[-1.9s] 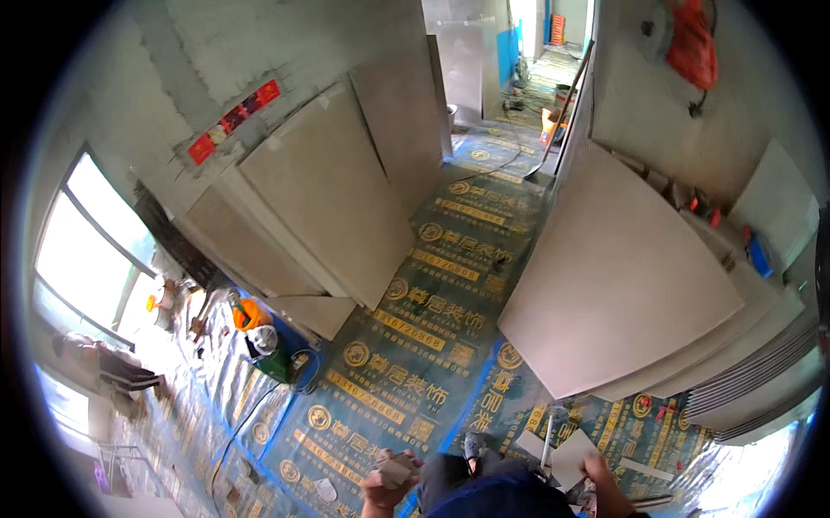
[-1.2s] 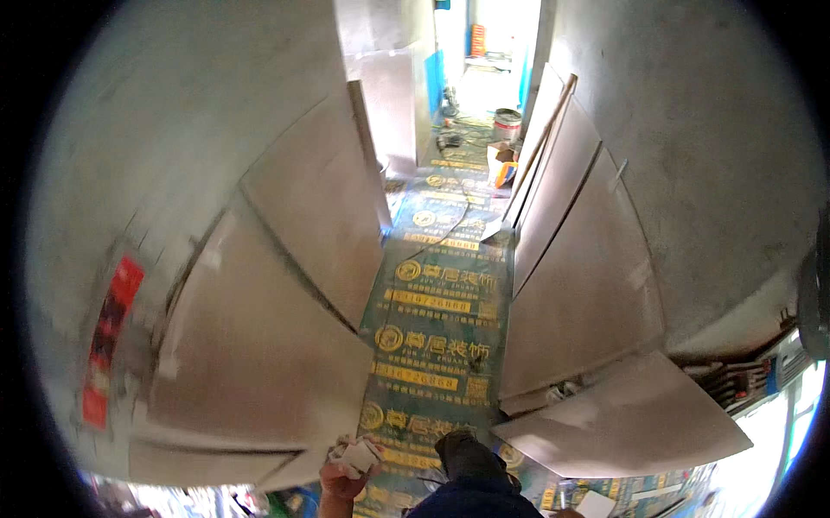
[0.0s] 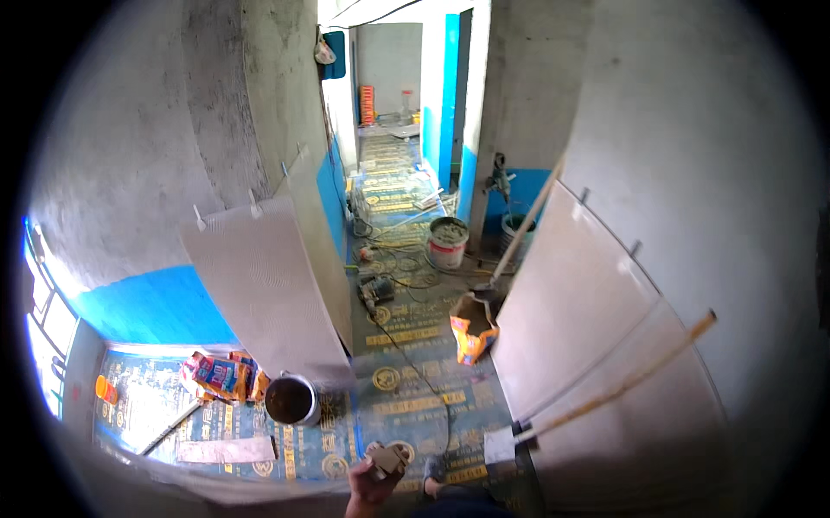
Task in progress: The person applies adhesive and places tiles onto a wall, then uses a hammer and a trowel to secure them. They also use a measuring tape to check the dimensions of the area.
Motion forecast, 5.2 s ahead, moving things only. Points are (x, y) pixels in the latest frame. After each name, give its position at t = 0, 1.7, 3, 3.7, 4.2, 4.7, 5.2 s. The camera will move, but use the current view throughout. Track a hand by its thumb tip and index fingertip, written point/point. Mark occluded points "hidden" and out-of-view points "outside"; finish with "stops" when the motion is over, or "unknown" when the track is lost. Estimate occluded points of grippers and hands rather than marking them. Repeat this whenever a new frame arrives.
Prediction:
bunch of small tile offcuts: (386, 460) (396, 161) (483, 139) (514, 148) (530, 159) (516, 190) (509, 230)
left hand: (366, 463)/(377, 445) (392, 153)/(397, 156) (485, 133)/(488, 138) (517, 143)/(518, 149) (533, 156)/(533, 160) (517, 188)/(515, 192) (509, 227)/(507, 232)
right hand: outside (473, 230)/(476, 233) (453, 176)/(451, 179) (483, 174)/(480, 177) (514, 159)/(513, 163) (515, 182)/(513, 189) (508, 223)/(506, 230)

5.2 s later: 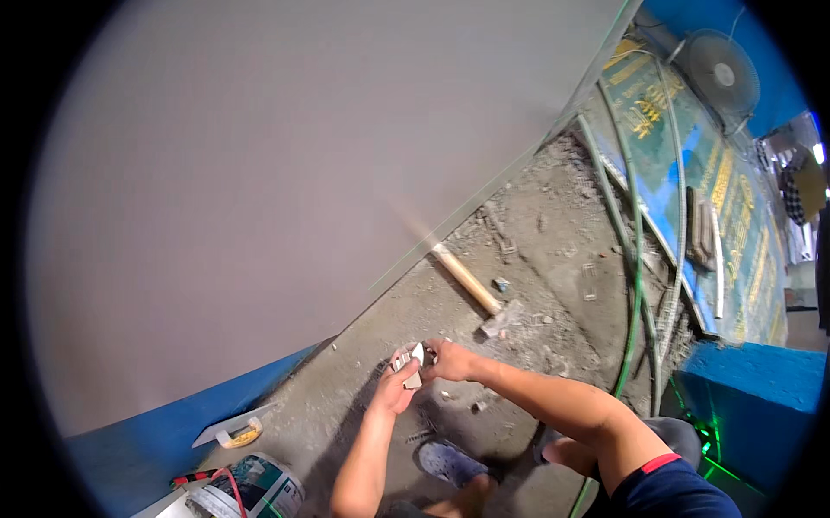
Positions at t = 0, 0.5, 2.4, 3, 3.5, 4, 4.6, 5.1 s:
bunch of small tile offcuts: (411, 361) (413, 334) (423, 326) stops
small square tile piece: hidden hidden hidden hidden hidden hidden (418, 308) (394, 329)
left hand: (413, 359)/(414, 343) (393, 342)/(401, 334) (364, 328)/(359, 329) (365, 329)/(363, 331) (367, 323)/(364, 327) (372, 322)/(360, 322) (417, 316)/(410, 300) (387, 330)/(387, 323)
right hand: (421, 376)/(422, 353) (446, 323)/(446, 316) (538, 460)/(532, 430) (536, 460)/(529, 430) (539, 456)/(534, 427) (540, 455)/(536, 426) (536, 465)/(527, 435) (508, 343)/(492, 320)

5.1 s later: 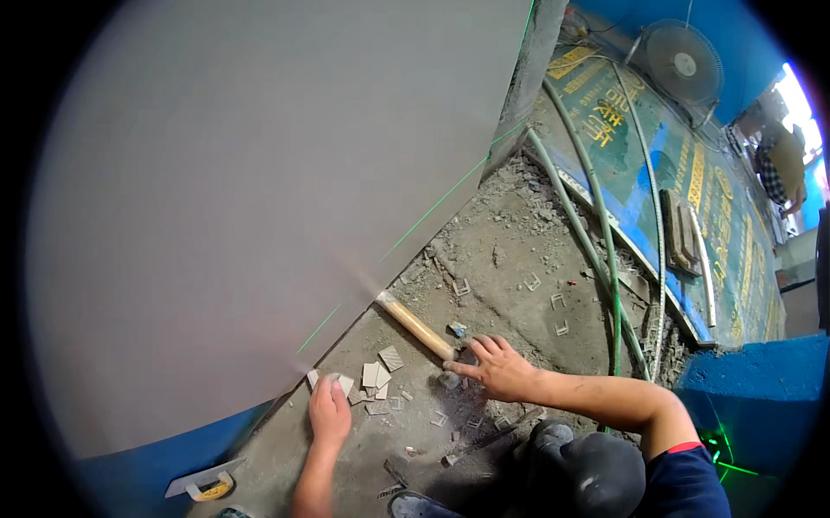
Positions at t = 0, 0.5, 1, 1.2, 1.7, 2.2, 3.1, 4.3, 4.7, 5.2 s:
wooden-handled hammer: (425, 335) (412, 378) (432, 356) (435, 359) (427, 352) (431, 359) hidden (420, 354) (424, 355) (426, 358)
small square tile piece: (344, 385) (347, 448) (346, 448) (369, 441) (429, 395) (433, 404) hidden (488, 348) stops
left hand: (335, 386)/(336, 379) (337, 445)/(340, 443) (338, 447)/(340, 446) (356, 438)/(362, 437) (424, 396)/(423, 398) (439, 419)/(432, 406) (245, 447)/(231, 438) (287, 457)/(275, 447) (297, 452)/(281, 446) (315, 373)/(307, 382)
right hand: (470, 392)/(450, 368) (445, 421)/(429, 413) (461, 407)/(443, 395) (419, 442)/(415, 411) (435, 409)/(438, 389) (449, 405)/(450, 397) (447, 382)/(441, 366) (441, 395)/(431, 387) (448, 404)/(437, 392) (451, 401)/(443, 393)

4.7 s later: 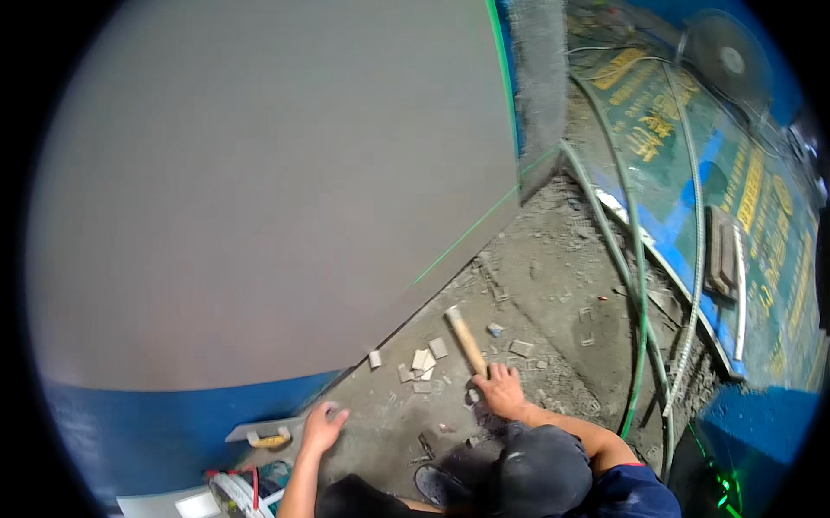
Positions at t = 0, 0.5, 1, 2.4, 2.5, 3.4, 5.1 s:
left hand: (348, 415)/(338, 410) (378, 356)/(371, 363) (380, 360)/(373, 366) unknown

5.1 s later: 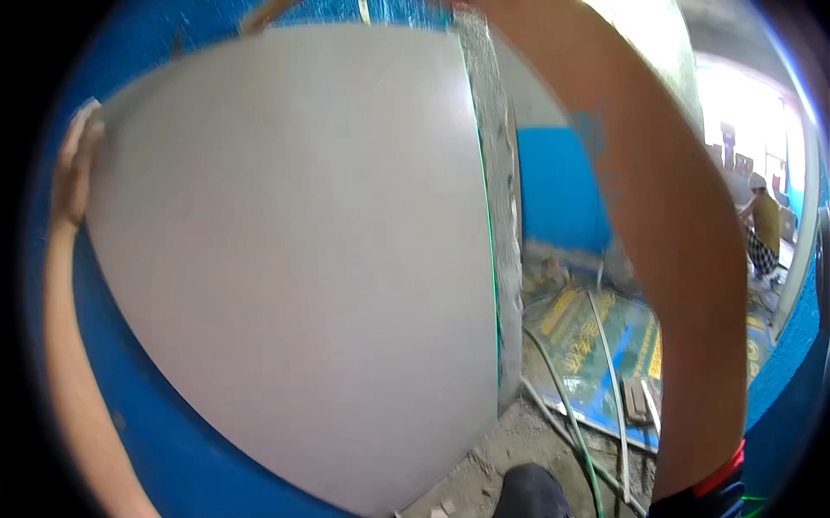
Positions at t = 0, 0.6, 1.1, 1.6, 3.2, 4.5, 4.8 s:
wooden-handled hammer: (268, 13) outside outside (534, 441) hidden (535, 502) (544, 495)
right hand: outside outside outside (564, 441)/(563, 441) (544, 493)/(540, 499) (553, 491)/(574, 495) (561, 486)/(580, 489)

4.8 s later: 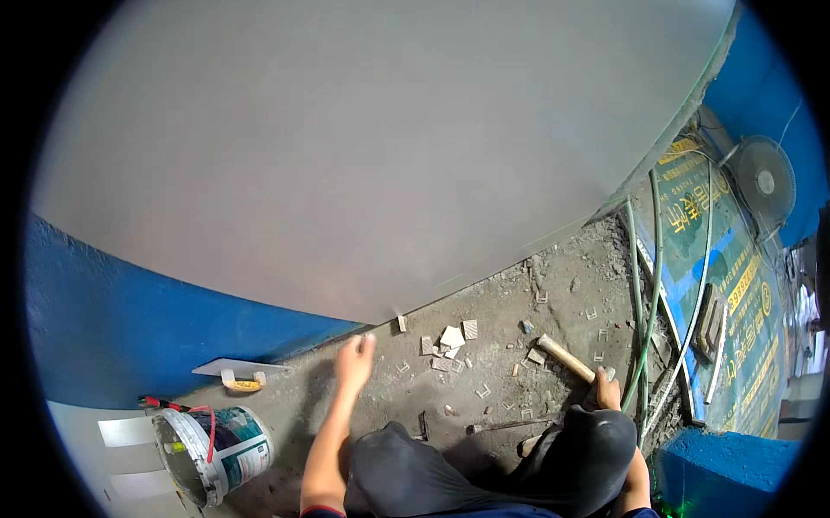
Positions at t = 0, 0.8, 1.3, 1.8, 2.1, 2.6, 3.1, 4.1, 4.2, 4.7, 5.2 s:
wooden-handled hammer: (575, 364) (580, 365) (571, 364) (574, 362) (575, 349) (550, 327) (535, 328) stops
steel chisel bar: (510, 423) (510, 423) (510, 423) (510, 423) (510, 423) (510, 423) (500, 422) (608, 339) (607, 328) (575, 284) (572, 277)
left hand: (370, 336)/(363, 349) (412, 322)/(408, 332) (409, 325)/(404, 332) (407, 322)/(396, 328) (405, 354)/(392, 354) (384, 398)/(383, 398) (393, 390)/(388, 386) (465, 339)/(454, 325) stops
right hand: (599, 368)/(607, 382) (605, 370)/(614, 382) (596, 369)/(607, 379) (595, 365)/(605, 377) (598, 351)/(604, 363) (573, 335)/(583, 346) (498, 429)/(492, 421) (604, 386)/(596, 384) (601, 370)/(596, 372) (565, 306)/(566, 308) (560, 303)/(564, 295)

